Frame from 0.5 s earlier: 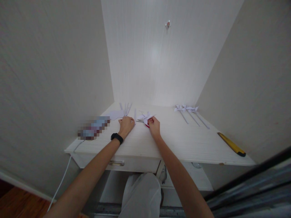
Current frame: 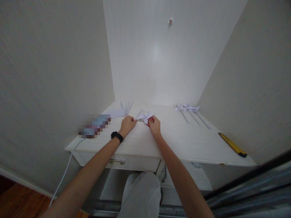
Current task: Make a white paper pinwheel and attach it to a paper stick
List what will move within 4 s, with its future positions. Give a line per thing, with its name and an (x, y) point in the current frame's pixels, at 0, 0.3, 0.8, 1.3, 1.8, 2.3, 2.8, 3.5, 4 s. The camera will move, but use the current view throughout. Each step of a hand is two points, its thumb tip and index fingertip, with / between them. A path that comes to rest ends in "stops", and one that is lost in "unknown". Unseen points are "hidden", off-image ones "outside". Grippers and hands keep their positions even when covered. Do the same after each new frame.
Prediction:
rolled white paper stick: (138, 116) (137, 115) (138, 115) (131, 109) (130, 119) (137, 132) (148, 139) (143, 147) (143, 148)
left hand: (136, 120)/(134, 124) (132, 122)/(133, 120) (133, 120)/(133, 117) (130, 115)/(132, 112) (128, 111)/(133, 112) (134, 112)/(136, 117) (143, 120)/(140, 124) (144, 124)/(140, 128) (146, 125)/(143, 127)

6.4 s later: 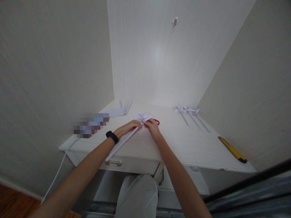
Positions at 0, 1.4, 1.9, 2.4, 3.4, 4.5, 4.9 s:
white paper pinwheel head: (144, 117) (141, 121) (141, 121) (142, 119) (143, 117) (153, 116) (153, 116)
rolled white paper stick: (124, 141) (123, 130) (123, 129) (123, 132) (126, 135) (135, 132) (135, 131)
left hand: (142, 126)/(139, 129) (143, 117)/(142, 123) (142, 118)/(141, 123) unknown
right hand: (144, 122)/(143, 122) (143, 123)/(143, 124) (143, 122)/(143, 122) (143, 123)/(143, 123) (147, 120)/(148, 120) (153, 118)/(153, 119) (154, 118)/(154, 119)

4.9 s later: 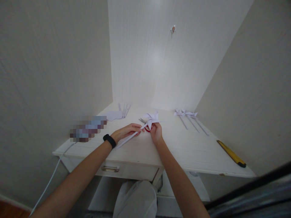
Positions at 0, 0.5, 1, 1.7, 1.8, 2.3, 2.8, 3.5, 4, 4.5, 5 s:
white paper pinwheel head: (152, 119) (152, 119) (151, 119) (151, 119) (152, 120) (151, 117) (156, 112) (164, 106) (169, 108) (169, 99) (172, 113)
rolled white paper stick: (134, 135) (133, 135) (134, 135) (134, 134) (135, 134) (135, 134) (140, 126) (149, 119) (153, 118) (162, 112) (175, 122)
right hand: (153, 122)/(153, 122) (153, 121)/(154, 123) (152, 122)/(153, 123) (154, 122)/(154, 123) (153, 121)/(153, 123) (149, 121)/(148, 124) (146, 122)/(146, 122) (145, 122)/(143, 123) (143, 123)/(143, 123) (157, 121)/(154, 121) (176, 127)/(176, 128)

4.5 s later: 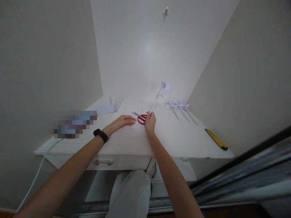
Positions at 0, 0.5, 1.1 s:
white paper pinwheel head: (161, 90) (165, 105) (169, 108)
rolled white paper stick: (155, 104) (167, 113) hidden
left hand: (135, 121)/(136, 120) (135, 121)/(135, 120) (135, 121)/(131, 124)
right hand: (150, 113)/(147, 113) (168, 119)/(168, 119) (170, 115)/(171, 113)

